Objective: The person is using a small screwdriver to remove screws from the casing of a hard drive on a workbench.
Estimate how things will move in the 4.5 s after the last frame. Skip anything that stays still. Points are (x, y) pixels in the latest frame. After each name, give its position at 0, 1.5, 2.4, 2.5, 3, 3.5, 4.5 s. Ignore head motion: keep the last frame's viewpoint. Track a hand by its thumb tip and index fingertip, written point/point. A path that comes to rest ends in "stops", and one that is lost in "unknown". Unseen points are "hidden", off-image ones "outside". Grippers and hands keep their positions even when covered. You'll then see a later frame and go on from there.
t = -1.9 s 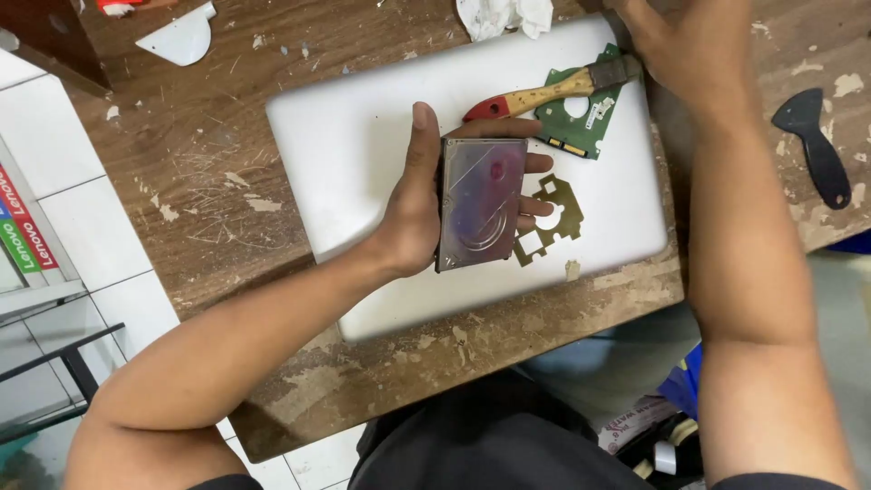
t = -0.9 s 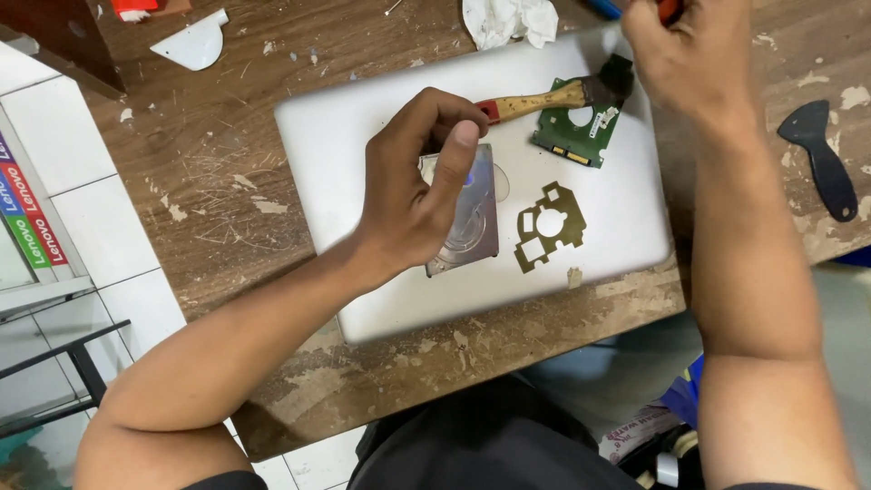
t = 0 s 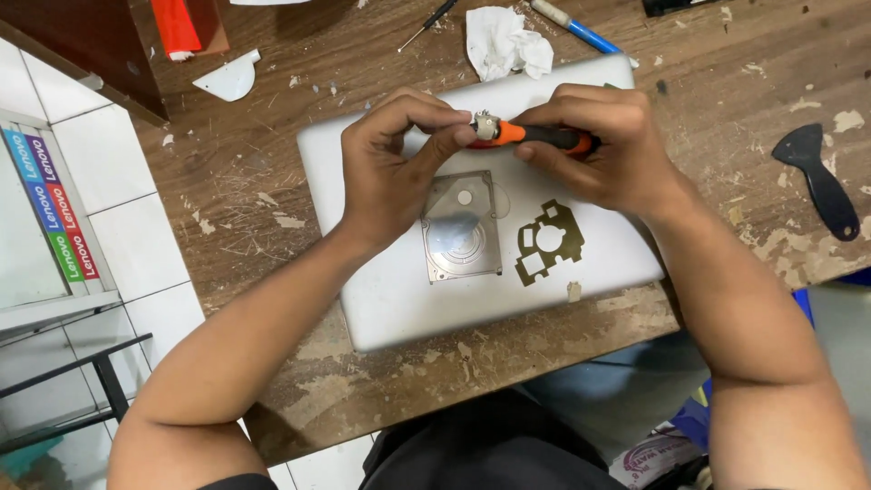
orange and black screwdriver: (533, 135) (535, 157) (606, 105) (607, 106) (607, 107) (603, 110) (631, 62)
left hand: (473, 131)/(464, 123) (473, 164)/(454, 162) (492, 241)/(478, 224) (491, 246)/(478, 226) (502, 271)/(487, 250) (507, 262)/(491, 249) (442, 136)/(425, 127)
right hand: (512, 149)/(520, 124) (514, 184)/(530, 148) (576, 134)/(604, 94) (575, 133)/(605, 96) (578, 135)/(606, 97) (571, 137)/(602, 98) (605, 91)/(639, 49)

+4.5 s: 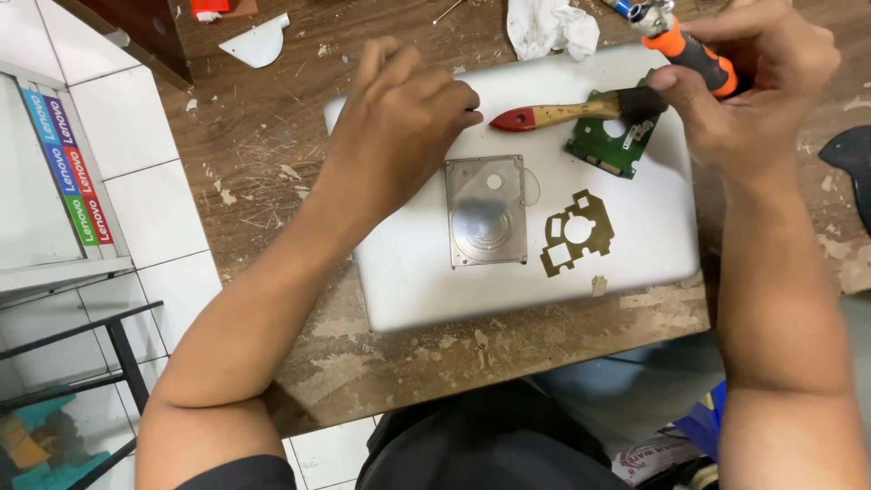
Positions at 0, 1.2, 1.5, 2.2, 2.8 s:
left hand: (475, 118)/(458, 108) outside outside outside/(327, 7) outside

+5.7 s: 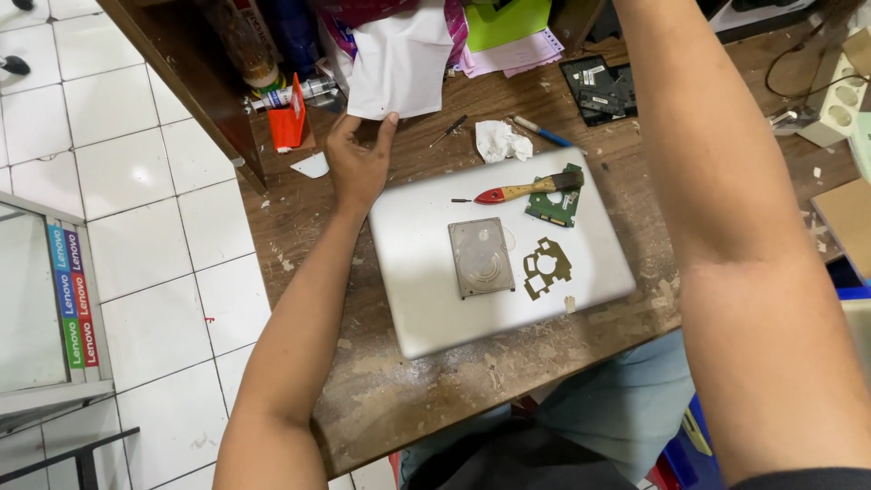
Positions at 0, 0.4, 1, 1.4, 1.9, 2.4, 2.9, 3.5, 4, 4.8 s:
orange and black screwdriver: hidden hidden (521, 146) (524, 154) (517, 173) (517, 175) (525, 169) (527, 166) (524, 167) (543, 143)
left hand: (392, 115)/(389, 109) (410, 124)/(357, 118) (495, 182)/(493, 156) (499, 180)/(499, 176) (467, 158)/(468, 150) (469, 160)/(469, 152) (389, 107)/(376, 117) (384, 113)/(375, 123) (385, 112)/(364, 139) (504, 290)/(488, 217)

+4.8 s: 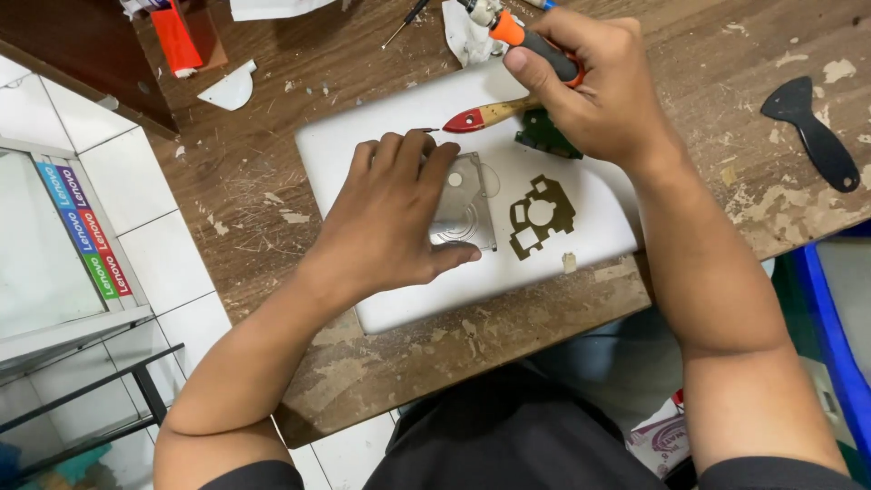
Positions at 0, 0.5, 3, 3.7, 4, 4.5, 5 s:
silver hard drive: (463, 207) (469, 208) (335, 113) (355, 114) (359, 118) (351, 121) (350, 121)
orange and black screwdriver: (527, 41) (525, 44) (487, 115) (463, 129) (463, 126) (472, 124) (477, 122)
left hand: (475, 257)/(452, 159) (471, 261)/(465, 157) (249, 115)/(317, 36) (311, 160)/(392, 83) (314, 168)/(393, 78) (303, 172)/(392, 85) (299, 173)/(388, 79)
right hand: (508, 52)/(535, 70) (506, 53)/(537, 73) (475, 113)/(486, 107) (456, 127)/(466, 119) (466, 124)/(483, 129) (453, 129)/(480, 117) (451, 128)/(488, 107)

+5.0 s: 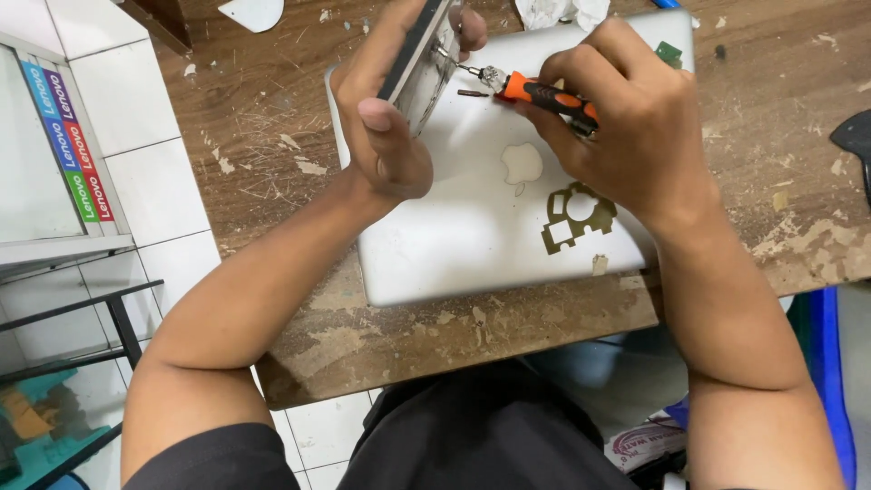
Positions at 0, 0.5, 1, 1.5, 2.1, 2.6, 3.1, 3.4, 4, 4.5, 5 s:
silver hard drive: (423, 63) (428, 60) (426, 60) (428, 60) (427, 60) (428, 60) (429, 59) (417, 50) (436, 56) (437, 57) (461, 53)
orange and black screwdriver: (540, 95) (542, 94) (542, 94) (535, 91) (543, 95) (542, 94) (536, 90) (562, 90) (592, 69) (585, 74) (561, 85)
small screwdriver bit: (464, 68) (467, 68) (466, 68) (464, 68) (465, 68) (466, 69) (470, 70) (482, 74) (501, 39) (493, 40) (483, 46)
left hand: (364, 113)/(469, 22) (370, 112)/(465, 6) (372, 110)/(460, 8) (372, 108)/outside (373, 112)/outside (373, 112)/outside (370, 111)/outside (357, 94)/outside (351, 39)/(485, 1) (357, 47)/(484, 9) (429, 124)/outside
right hand: (508, 97)/(557, 79) (498, 120)/(552, 65) (512, 112)/(549, 69) (528, 91)/(545, 91) (509, 106)/(556, 73) (502, 110)/(545, 66) (534, 79)/(550, 91) (528, 82)/(575, 85) (558, 58)/(592, 62) (550, 73)/(586, 63) (535, 81)/(554, 87)

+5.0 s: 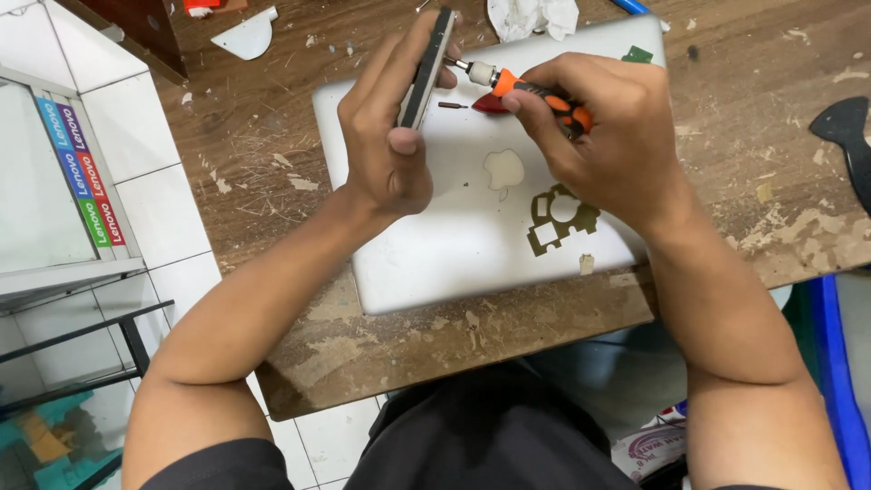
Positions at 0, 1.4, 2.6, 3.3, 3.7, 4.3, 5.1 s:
silver hard drive: (427, 72) (430, 69) (426, 64) (420, 63) (430, 73) (455, 142) (429, 85)
orange and black screwdriver: (531, 95) (520, 86) (537, 86) (530, 86) (531, 87) (556, 97) (540, 85)
left hand: (398, 139)/(440, 15) (397, 125)/(450, 20) (387, 128)/(447, 16) (383, 132)/(440, 10) (404, 137)/(447, 20) (491, 223)/(461, 53) (404, 164)/(445, 21)
right hand: (505, 93)/(526, 98) (536, 72)/(566, 125) (498, 86)/(539, 63) (505, 84)/(526, 73) (515, 85)/(529, 90) (514, 109)/(549, 94) (514, 88)/(535, 81)

